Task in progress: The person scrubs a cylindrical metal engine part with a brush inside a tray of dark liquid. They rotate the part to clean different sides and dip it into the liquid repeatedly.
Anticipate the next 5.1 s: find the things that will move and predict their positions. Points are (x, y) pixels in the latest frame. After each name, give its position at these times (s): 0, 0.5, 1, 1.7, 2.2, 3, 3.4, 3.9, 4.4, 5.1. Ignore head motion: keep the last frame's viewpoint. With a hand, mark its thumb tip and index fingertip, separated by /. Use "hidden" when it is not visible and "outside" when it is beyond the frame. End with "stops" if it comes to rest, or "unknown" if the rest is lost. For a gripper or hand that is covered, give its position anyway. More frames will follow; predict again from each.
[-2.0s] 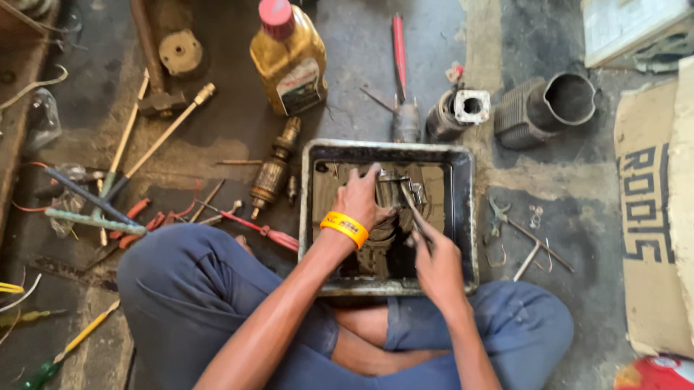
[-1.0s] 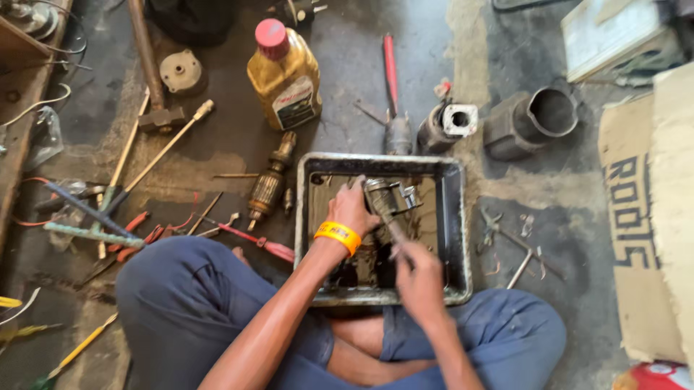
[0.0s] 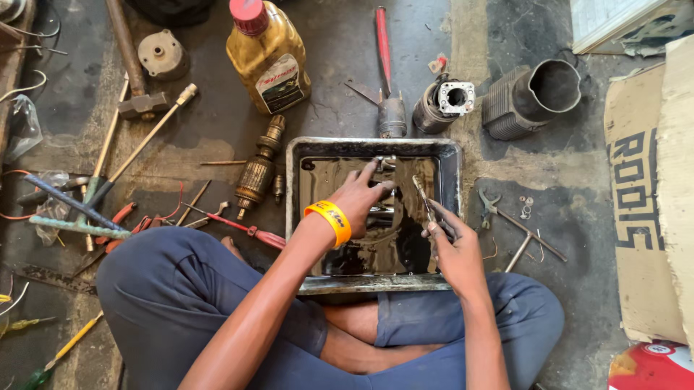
small cleaning brush: (426, 203) (420, 215) (418, 208) (421, 216) (408, 198) (417, 195) (416, 187) (414, 190) (413, 210) (415, 206)
left hand: (356, 218)/(395, 181) (356, 202)/(385, 169) (369, 222)/(370, 176) (366, 223)/(362, 176) (367, 211)/(363, 173) (365, 217)/(362, 171) (370, 214)/(364, 179) (366, 211)/(364, 180) stops
right hand: (430, 225)/(430, 201) (423, 232)/(424, 210) (430, 234)/(425, 213) (426, 243)/(427, 223) (418, 236)/(417, 207) (413, 229)/(418, 198) (419, 230)/(422, 203) (417, 229)/(419, 209) (419, 241)/(420, 204) (417, 235)/(424, 206)

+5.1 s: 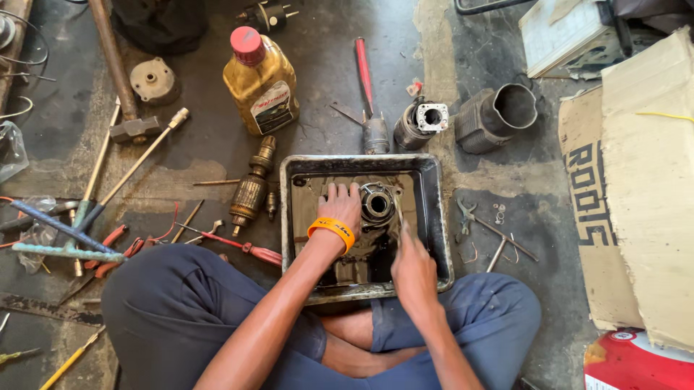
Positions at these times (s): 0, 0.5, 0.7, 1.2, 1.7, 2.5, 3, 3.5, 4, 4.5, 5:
small cleaning brush: (400, 214) (408, 222) (403, 219) (402, 204) (405, 221) (406, 217) (386, 204) (381, 193) (382, 197) (398, 226) (388, 220)
left hand: (352, 223)/(351, 192) (377, 237)/(348, 203) (375, 226)/(372, 171) (382, 233)/(372, 177) (381, 233)/(373, 179) (359, 228)/(366, 166) (356, 222)/(369, 167) (363, 234)/(364, 168) (362, 232)/(364, 167) (351, 210)/(367, 175) (369, 224)/(362, 183)
right hand: (404, 241)/(408, 214) (411, 241)/(413, 224) (408, 234)/(409, 223) (415, 232)/(413, 214) (408, 232)/(407, 211) (409, 231)/(408, 217) (389, 227)/(391, 210) (387, 226)/(387, 216) (389, 226)/(388, 210) (403, 235)/(402, 224) (387, 242)/(390, 217)

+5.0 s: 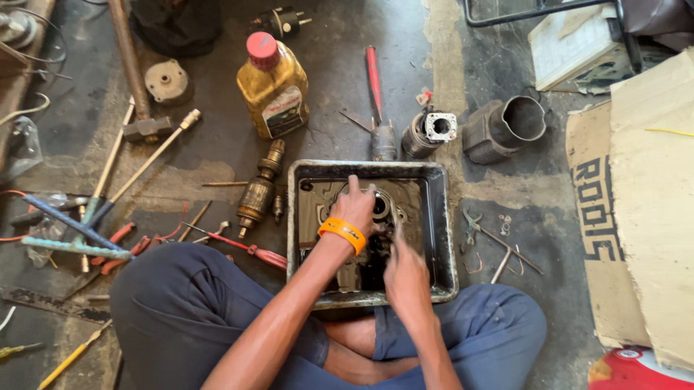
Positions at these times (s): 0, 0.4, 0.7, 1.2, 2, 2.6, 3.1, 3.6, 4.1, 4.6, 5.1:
small cleaning brush: (396, 225) (396, 221) (398, 211) (402, 234) (403, 208) (404, 223) (407, 221) (402, 215) (429, 218) (409, 240) (407, 254)
left hand: (376, 229)/(370, 189) (375, 228)/(371, 186) (376, 229)/(371, 184) (376, 229)/(371, 182) (380, 224)/(369, 180) (373, 231)/(364, 183) (383, 231)/(362, 189) (385, 235)/(359, 195) (384, 226)/(355, 200) (371, 231)/(383, 181) (362, 235)/(370, 190)
right hand: (394, 247)/(398, 223) (394, 250)/(399, 222) (405, 246)/(405, 224) (405, 251)/(406, 227) (410, 245)/(411, 226) (406, 250)/(409, 222) (412, 247)/(413, 213) (408, 249)/(410, 217) (438, 251)/(439, 231) (410, 258)/(409, 251) (415, 263)/(413, 248)

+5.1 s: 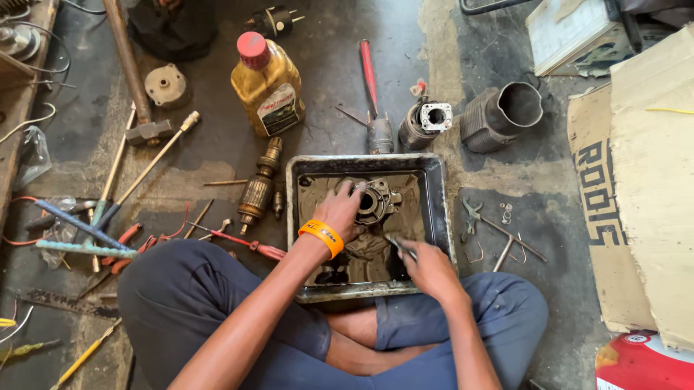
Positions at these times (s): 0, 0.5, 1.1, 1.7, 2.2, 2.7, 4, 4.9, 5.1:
small cleaning brush: (400, 247) (380, 221) (395, 213) (391, 210) (376, 220) (381, 211) (389, 210) (385, 206) (391, 221)
left hand: (355, 229)/(362, 184) (358, 222)/(359, 177) (357, 221)/(359, 177) (358, 222)/(359, 175) (359, 221)/(359, 174) (363, 224)/(364, 178) (356, 215)/(363, 174) (351, 211)/(365, 174) (353, 218)/(364, 180)
right hand: (408, 256)/(406, 241) (389, 245)/(387, 223) (415, 244)/(405, 219) (404, 247)/(400, 223) (383, 240)/(382, 217) (387, 241)/(382, 223) (396, 234)/(400, 210) (394, 229)/(390, 209) (394, 230)/(392, 215)

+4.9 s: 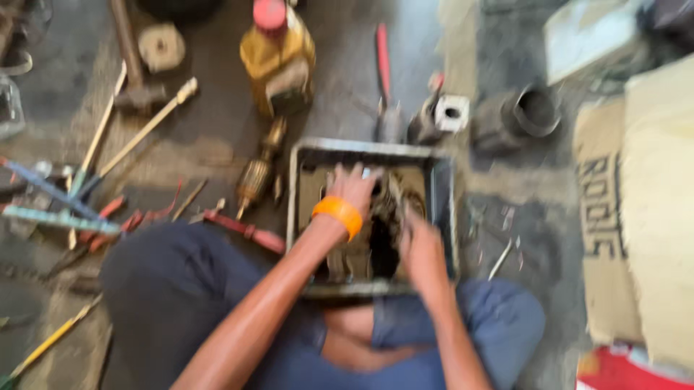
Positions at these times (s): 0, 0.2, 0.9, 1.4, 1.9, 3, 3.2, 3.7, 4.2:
small cleaning brush: (399, 203) (402, 219) (401, 195) (413, 212) (418, 210) (395, 214) (400, 205) (401, 205) (396, 208)
left hand: (360, 204)/(378, 168) (361, 211)/(376, 173) (376, 223)/(373, 184) (387, 215)/(370, 176) (366, 209)/(367, 159) stops
right hand: (407, 227)/(404, 207) (405, 228)/(404, 212) (407, 232)/(409, 215) (418, 225)/(420, 209) (414, 232)/(417, 216) (401, 228)/(402, 213) (400, 226)/(397, 215) stops

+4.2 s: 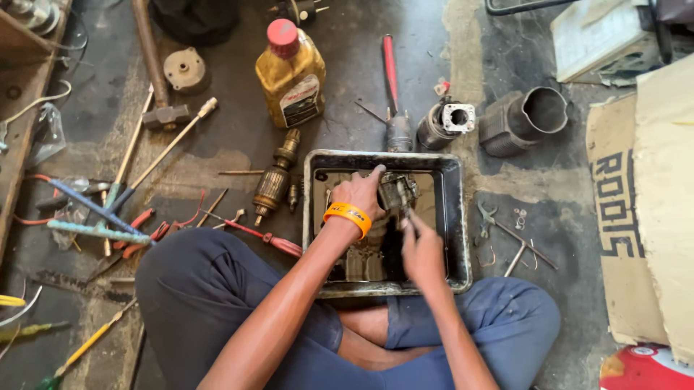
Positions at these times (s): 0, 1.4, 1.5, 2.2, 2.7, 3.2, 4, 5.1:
cylindrical metal engine housing: (396, 192) (398, 198) (392, 199) (399, 204) (380, 192) (383, 188) (390, 193) (394, 202)
small cleaning brush: (407, 210) (407, 208) (403, 207) (413, 217) (408, 239) (424, 235) (413, 219) (409, 227)
left hand: (379, 212)/(378, 167) (377, 212)/(379, 171) (378, 216)/(378, 174) (381, 221)/(385, 181) (373, 207)/(347, 167) (384, 213)/(360, 177) (393, 216)/(377, 161) (376, 220)/(417, 191)
right hand: (405, 232)/(409, 220) (407, 230)/(404, 221) (411, 229)/(410, 212) (416, 233)/(416, 218) (420, 250)/(418, 237) (420, 246)/(421, 230) (425, 233)/(423, 218) (413, 232)/(413, 223)

